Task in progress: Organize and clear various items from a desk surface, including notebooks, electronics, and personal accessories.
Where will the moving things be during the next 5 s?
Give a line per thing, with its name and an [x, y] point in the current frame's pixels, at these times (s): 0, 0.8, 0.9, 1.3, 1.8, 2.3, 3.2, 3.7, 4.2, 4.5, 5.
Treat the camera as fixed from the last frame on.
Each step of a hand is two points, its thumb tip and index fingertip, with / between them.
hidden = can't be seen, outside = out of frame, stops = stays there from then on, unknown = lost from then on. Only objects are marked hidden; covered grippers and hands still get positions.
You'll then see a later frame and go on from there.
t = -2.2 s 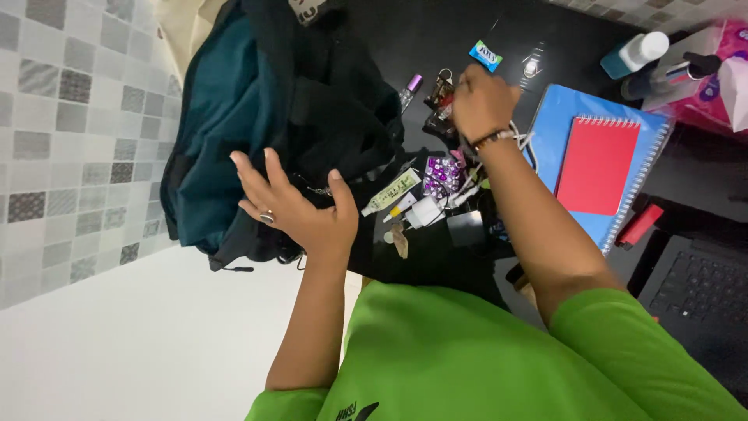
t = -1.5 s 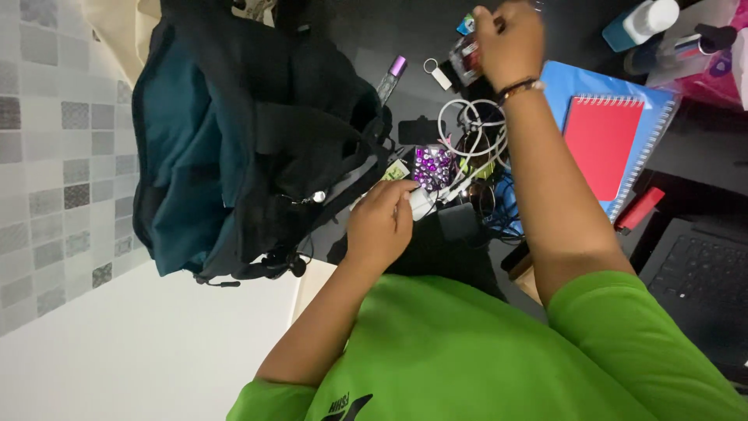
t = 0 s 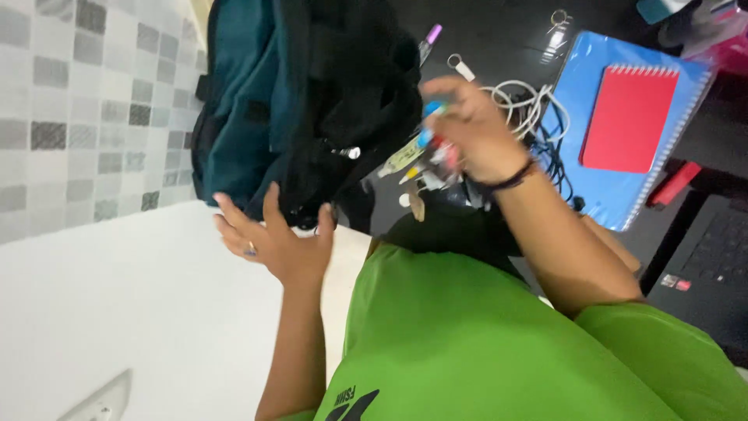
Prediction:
black and teal bag: [304, 105] [286, 131] [291, 133] [280, 107] [294, 104] stops
blue spiral notebook: [619, 129] [619, 129] [619, 129] [619, 129] [619, 129] [619, 129] [697, 92] outside [615, 105] [613, 93] [584, 103]
red spiral notepad: [629, 119] [629, 119] [629, 119] [629, 119] [629, 119] [629, 119] [631, 85] [692, 128] [574, 114] [576, 105] [577, 109]
black charger with cable: [547, 170] [547, 170] [547, 170] [547, 170] [522, 177] [539, 156] [508, 159] [467, 162] stops
white charger with cable: [512, 111] [512, 111] [512, 111] [512, 111] [492, 131] [466, 89] [457, 69] [434, 56] stops
purple rhinestone sheet: [455, 142] [455, 142] [455, 142] [455, 142] [436, 140] [420, 118] [464, 104] hidden hidden hidden hidden
left hand: [325, 207]/[275, 187] [209, 182]/[205, 181] [204, 183]/[202, 178] [216, 188]/[203, 166] [469, 220]/[478, 191] [497, 176]/[504, 150] [518, 104]/[529, 96] [478, 117]/[481, 107] [481, 106]/[487, 98] [511, 81]/[512, 70] [597, 5]/outside
right hand: [425, 122]/[424, 90] [296, 192]/[297, 202] [309, 194]/[314, 196] [389, 207]/[381, 214] [489, 191]/[520, 159] [641, 155]/[663, 135] [622, 124]/[646, 106] outside/[699, 100] [548, 98]/[534, 92] [602, 103]/[637, 55] [613, 117]/[670, 90]

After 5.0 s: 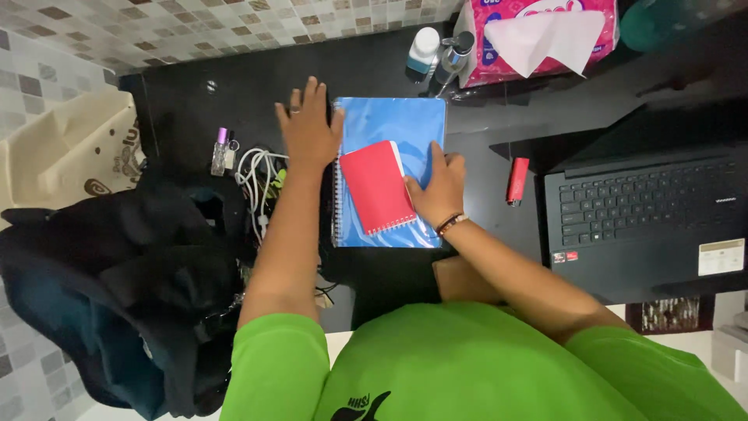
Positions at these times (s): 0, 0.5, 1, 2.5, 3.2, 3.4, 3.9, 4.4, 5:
blue spiral notebook: [389, 172] [393, 171] [393, 171] [335, 118] [333, 130] [306, 152] stops
red spiral notepad: [378, 187] [376, 190] [379, 208] [325, 120] stops
left hand: [341, 112]/[321, 86] [374, 226]/[353, 189] [365, 234]/[349, 220] [308, 161]/[282, 136] [319, 193]/[306, 167] [315, 240]/[312, 223] [262, 270]/[247, 254] [249, 259]/[234, 234] [257, 241]/[246, 226]
right hand: [407, 182]/[435, 144] [369, 211]/[366, 150] [417, 213]/[411, 206] [369, 139]/[383, 103] [363, 171]/[362, 135] [349, 215]/[342, 197] [285, 252]/[291, 254] [264, 250]/[271, 244] [311, 259]/[316, 253]

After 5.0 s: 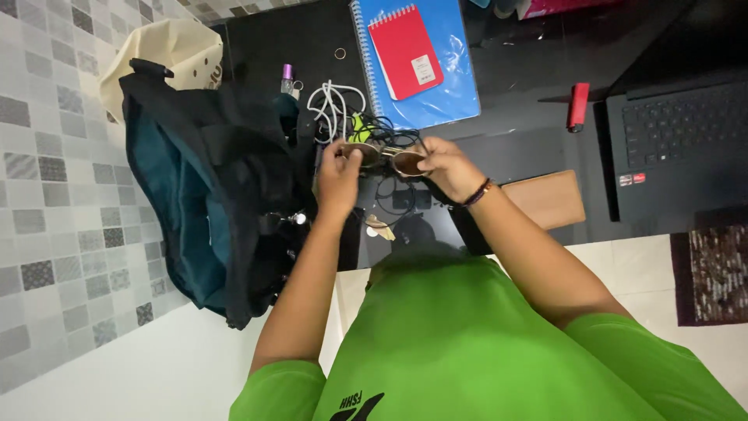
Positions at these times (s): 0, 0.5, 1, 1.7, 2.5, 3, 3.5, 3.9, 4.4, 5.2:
gold-framed sunglasses: [383, 158] [322, 141] [324, 166] [345, 195] [355, 192] [316, 159] [452, 100] [515, 57] [521, 38] [476, 48]
black charger with cable: [374, 175] [367, 173] [366, 201] [374, 177] [375, 173] [361, 192] [369, 176] stops
left hand: [359, 154]/[347, 143] [327, 148]/[320, 146] [276, 148]/[278, 149] [312, 155]/[321, 151] [324, 152]/[326, 148] [262, 165]/[265, 166] [403, 113]/[402, 117] [479, 107]/[478, 77] [473, 104]/[463, 75] [366, 144]/[351, 122]
right hand: [417, 165]/[422, 160] [408, 168]/[415, 148] [364, 180]/[362, 182] [385, 151]/[391, 170] [372, 187]/[374, 190] [391, 189]/[390, 196] [474, 105]/[483, 89] [536, 60]/[554, 54] [535, 43]/[544, 29] [404, 130]/[406, 121]

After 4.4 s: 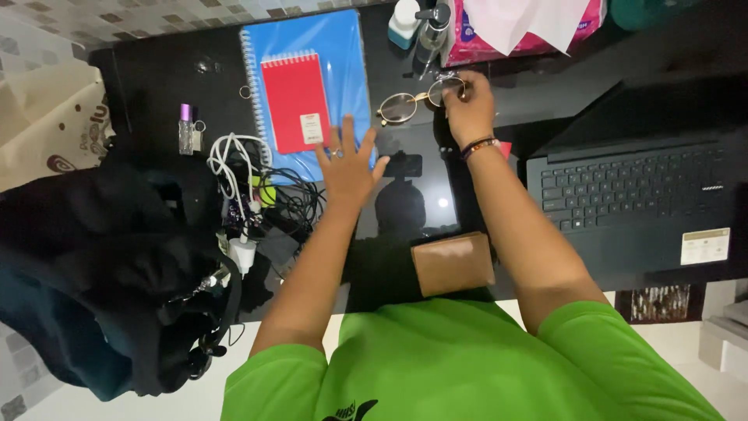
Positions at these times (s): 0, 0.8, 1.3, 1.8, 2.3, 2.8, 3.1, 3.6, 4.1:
gold-framed sunglasses: [422, 99] [357, 126] stops
black charger with cable: [284, 228] [284, 228] [284, 228] [254, 228] [226, 206] [262, 232] [221, 232] [232, 248] [43, 157]
left hand: [385, 155]/[370, 129] [258, 211]/[238, 191] [214, 226]/[212, 208] [188, 214]/[188, 194] [241, 216]/[233, 203] [238, 288]/[255, 254] [206, 278]/[216, 231] [201, 296]/[217, 263] outside/[27, 133]
right hand: [448, 92]/[456, 78] [305, 190]/[311, 177] [284, 203]/[291, 181] [251, 254]/[256, 221] [232, 239]/[228, 220] [315, 158]/[311, 165] [312, 206]/[331, 204] [321, 156]/[323, 158] [284, 255]/[302, 265]

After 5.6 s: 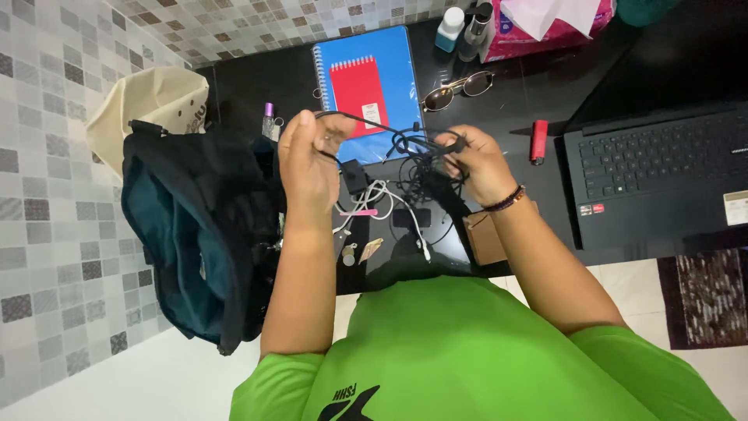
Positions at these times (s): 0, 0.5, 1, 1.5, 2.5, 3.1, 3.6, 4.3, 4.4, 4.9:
black charger with cable: [392, 158] [402, 155] [408, 159] [432, 204] [389, 215] [406, 217] stops
tan leather wallet: [491, 236] [491, 236] [491, 236] [491, 236] [491, 236] [491, 236] [583, 233] [556, 146] [542, 141] [504, 121]
red lighter: [539, 140] [539, 140] [539, 140] [539, 140] [539, 140] [539, 140] [576, 140] [569, 160] [566, 153] [563, 86]
left hand: [304, 112]/[315, 148] [353, 113]/[351, 155] [424, 182]/[410, 141] [432, 182]/[431, 171] [378, 172]/[366, 158] [354, 182]/[343, 167] [538, 268]/[547, 207] [537, 121]/[487, 168] [522, 132]/[491, 162] [497, 138]/[465, 150]
right hand: [445, 144]/[439, 140] [370, 163]/[368, 173] [485, 89]/[472, 119] [447, 153]/[442, 171] [386, 206]/[391, 201] [428, 189]/[425, 164] [565, 159]/[570, 146] [566, 159]/[556, 147] [553, 130]/[546, 129] [563, 94]/[566, 84]

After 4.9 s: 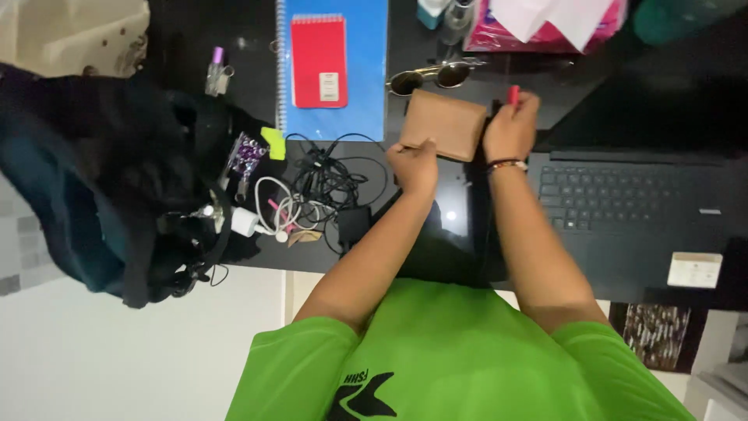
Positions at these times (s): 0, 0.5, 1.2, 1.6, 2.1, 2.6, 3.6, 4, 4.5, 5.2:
blue spiral notebook: [332, 64] [332, 64] [332, 64] [332, 64] [332, 64] [332, 64] [307, 65] [294, 52] [288, 50] [263, 78]
red spiral notepad: [319, 62] [319, 62] [319, 62] [319, 62] [319, 62] [319, 62] [296, 67] [283, 55] [274, 48] [247, 66]
black charger with cable: [339, 201] [339, 201] [339, 201] [339, 201] [339, 201] [339, 201] [339, 201] [339, 201] [339, 201] [323, 186]
tan leather wallet: [443, 125] [422, 133] stops
red lighter: [514, 99] [462, 83] [474, 109] stops
gray pen: hidden hidden [215, 193] [267, 123] [373, 30] [375, 34] outside [338, 3] [356, 30] [332, 71]
left hand: [435, 141]/[404, 146] [322, 186]/[325, 178] [166, 214]/[158, 196] [209, 194]/[203, 187] [355, 155]/[362, 130] [350, 156]/[355, 123] [276, 59]/[243, 53] [263, 43]/[232, 41] [257, 43]/[216, 23] [258, 213]/[257, 202]
right hand: [512, 108]/[518, 98] [466, 92]/[455, 70] [236, 176]/[227, 173] [276, 126]/[274, 120] [371, 55]/[379, 62] [376, 65]/[385, 67] [326, 23]/[334, 31] [334, 19]/[339, 30] [355, 54]/[368, 66] [260, 222]/[263, 196]

